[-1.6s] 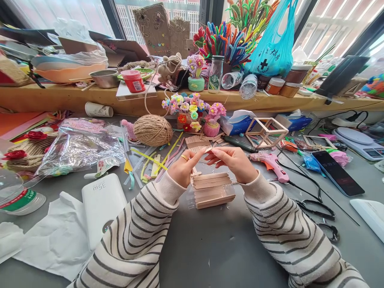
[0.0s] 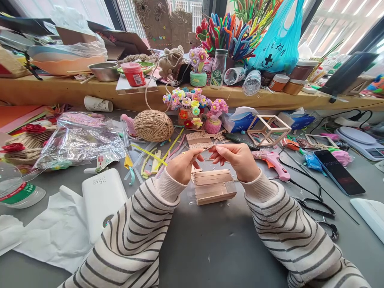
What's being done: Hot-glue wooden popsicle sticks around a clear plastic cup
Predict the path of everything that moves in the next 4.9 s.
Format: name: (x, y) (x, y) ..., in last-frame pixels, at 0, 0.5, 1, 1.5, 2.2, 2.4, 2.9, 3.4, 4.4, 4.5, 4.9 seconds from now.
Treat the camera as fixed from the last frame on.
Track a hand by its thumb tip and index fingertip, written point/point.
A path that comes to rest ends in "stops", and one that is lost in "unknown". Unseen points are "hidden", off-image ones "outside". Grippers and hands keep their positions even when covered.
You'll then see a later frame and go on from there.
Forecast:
wooden popsicle stick: (203, 150) (201, 153) (200, 152) (194, 148) (202, 151) (203, 155) (202, 154) (203, 153) (204, 156) stops
left hand: (194, 159)/(204, 152) (201, 156)/(206, 154) (200, 155)/(205, 151) (197, 151)/(200, 147) (202, 155)/(204, 152) (204, 158)/(206, 154) (200, 156)/(202, 157) (200, 157)/(204, 155) (201, 159)/(205, 162) stops
right hand: (216, 147)/(209, 152) (217, 147)/(208, 151) (219, 147)/(209, 149) (223, 141)/(216, 141) (218, 144)/(216, 140) (213, 149)/(213, 148) (214, 151)/(214, 151) (214, 148)/(218, 150) (215, 151)/(219, 157) (215, 151)/(219, 158) (219, 151)/(222, 162)

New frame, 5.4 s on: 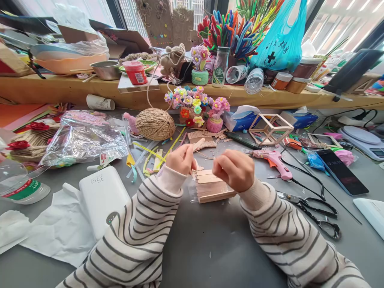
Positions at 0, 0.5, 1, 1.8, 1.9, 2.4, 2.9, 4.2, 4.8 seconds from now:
wooden popsicle stick: (194, 147) (201, 144) (208, 151) (209, 156) (209, 157) (208, 157) (206, 144) (206, 147) (207, 143)
left hand: (196, 148)/(200, 154) (198, 148)/(200, 149) (210, 151)/(209, 159) (216, 148)/(214, 154) (215, 150)/(214, 156) (212, 151)/(213, 159) (204, 148)/(209, 144) unknown
right hand: (218, 155)/(222, 168) (219, 144)/(214, 140) (217, 145)/(211, 144) (211, 142)/(207, 141) (212, 143)/(207, 143) (211, 144)/(207, 145) (210, 144)/(206, 141) (212, 144)/(210, 150) (214, 143)/(209, 136)

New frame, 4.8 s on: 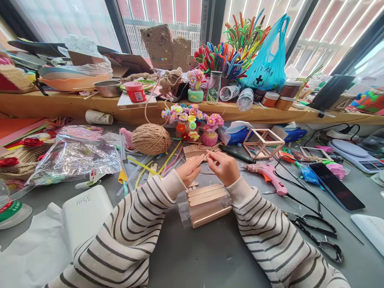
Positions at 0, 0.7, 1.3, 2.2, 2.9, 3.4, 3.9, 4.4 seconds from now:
left hand: (201, 168)/(208, 155) (203, 168)/(205, 175) (202, 166)/(210, 158) stops
right hand: (209, 158)/(204, 151) (208, 160)/(205, 161) (211, 159)/(210, 162) (208, 160)/(203, 157) (209, 161)/(203, 158) (210, 161)/(208, 165) (212, 161)/(210, 166) (210, 161)/(205, 162)

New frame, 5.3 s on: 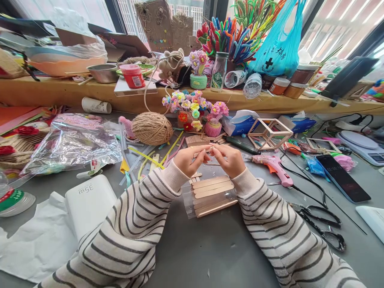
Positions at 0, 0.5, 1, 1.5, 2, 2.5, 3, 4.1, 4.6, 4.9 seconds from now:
left hand: (206, 153)/(212, 148) (210, 161)/(218, 151) (205, 154)/(212, 150) (203, 152)/(208, 146) (205, 162)/(214, 150) (207, 156)/(215, 149) (209, 152)/(214, 148) (207, 149)/(213, 144) (207, 148)/(206, 159) (208, 149)/(205, 159)
right hand: (215, 150)/(208, 150) (218, 150)/(212, 151) (218, 147)/(210, 143) (214, 150)/(210, 148) (214, 150)/(211, 153) (215, 150)/(213, 153) (216, 149)/(213, 152) (223, 144)/(219, 142) (224, 140)/(224, 143) (225, 140)/(218, 142)

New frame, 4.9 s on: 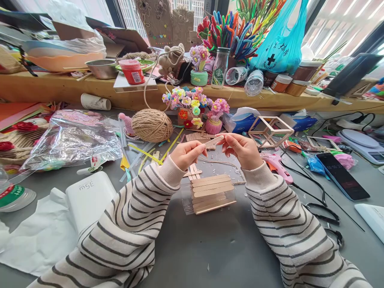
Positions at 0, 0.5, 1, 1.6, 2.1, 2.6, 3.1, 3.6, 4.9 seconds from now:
wooden popsicle stick: (208, 144) (197, 141) (191, 142) (193, 142) (191, 144) (191, 143) (190, 143) (190, 144) (193, 143)
left hand: (208, 146)/(206, 156) (200, 134)/(195, 134) (205, 142)/(200, 147) (207, 143)/(205, 154) (206, 143)/(201, 156) (205, 144)/(203, 154) (205, 144)/(200, 155) (200, 143)/(190, 158) (203, 148)/(199, 164)
right hand: (226, 137)/(219, 139) (216, 145)/(212, 149) (215, 148)/(210, 149) (215, 149)/(211, 149) (214, 148)/(210, 149) (215, 148)/(210, 144) (213, 148)/(208, 144) (211, 157)/(203, 156) (209, 158)/(203, 159)

